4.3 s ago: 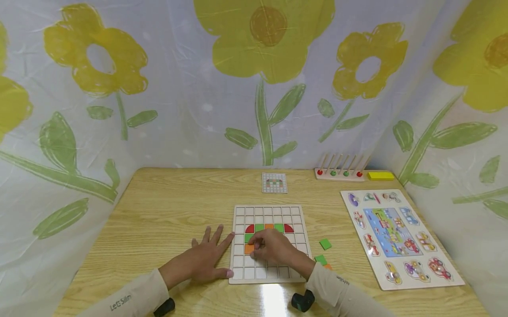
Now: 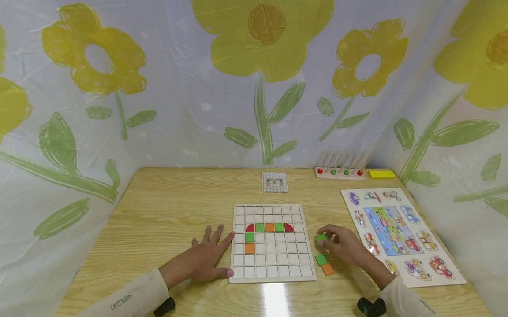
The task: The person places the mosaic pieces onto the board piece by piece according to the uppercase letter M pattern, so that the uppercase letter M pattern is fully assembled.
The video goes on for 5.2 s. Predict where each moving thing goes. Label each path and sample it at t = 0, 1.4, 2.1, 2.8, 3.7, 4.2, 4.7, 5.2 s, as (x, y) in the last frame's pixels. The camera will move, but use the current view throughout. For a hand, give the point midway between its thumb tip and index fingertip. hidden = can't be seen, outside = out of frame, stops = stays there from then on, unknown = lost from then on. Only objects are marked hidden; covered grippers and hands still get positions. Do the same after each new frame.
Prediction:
green square mosaic tile: (321, 238) (290, 237) (281, 238) (272, 236) stops
right hand: (310, 236) (283, 235) (273, 237) (264, 235) (263, 237) (263, 236) (275, 235) (293, 239)

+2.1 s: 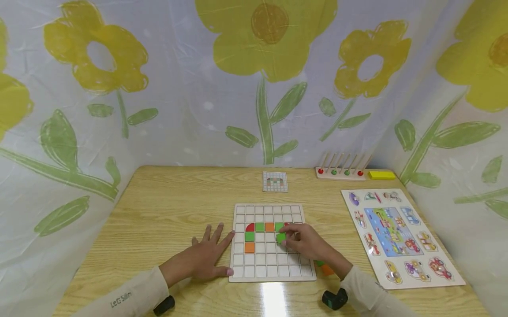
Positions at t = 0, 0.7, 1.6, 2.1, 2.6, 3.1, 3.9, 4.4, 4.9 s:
green square mosaic tile: (281, 238) (272, 236) stops
right hand: (273, 236) (264, 235) (263, 237) (263, 236) (275, 234) (294, 239) (310, 251) stops

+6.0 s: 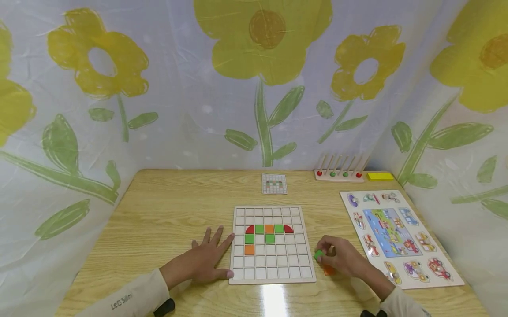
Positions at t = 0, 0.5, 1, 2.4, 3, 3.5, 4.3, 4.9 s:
green square mosaic tile: (318, 254) (314, 242) (305, 240) (294, 237) (290, 237) stops
right hand: (309, 252) (303, 241) (295, 241) (286, 237) (282, 237) (282, 238) (286, 237) (305, 246)

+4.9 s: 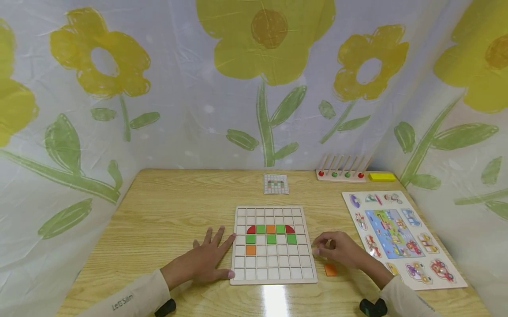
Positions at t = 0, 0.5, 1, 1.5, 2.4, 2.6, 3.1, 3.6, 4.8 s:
orange square mosaic tile: (330, 269) (330, 269) (329, 267) (330, 268) (328, 260) (324, 258) (314, 253) (304, 249) (294, 249)
right hand: (306, 246) (316, 260) (318, 266) (318, 268) (313, 262) (309, 260) (301, 254) (295, 247) (285, 248)

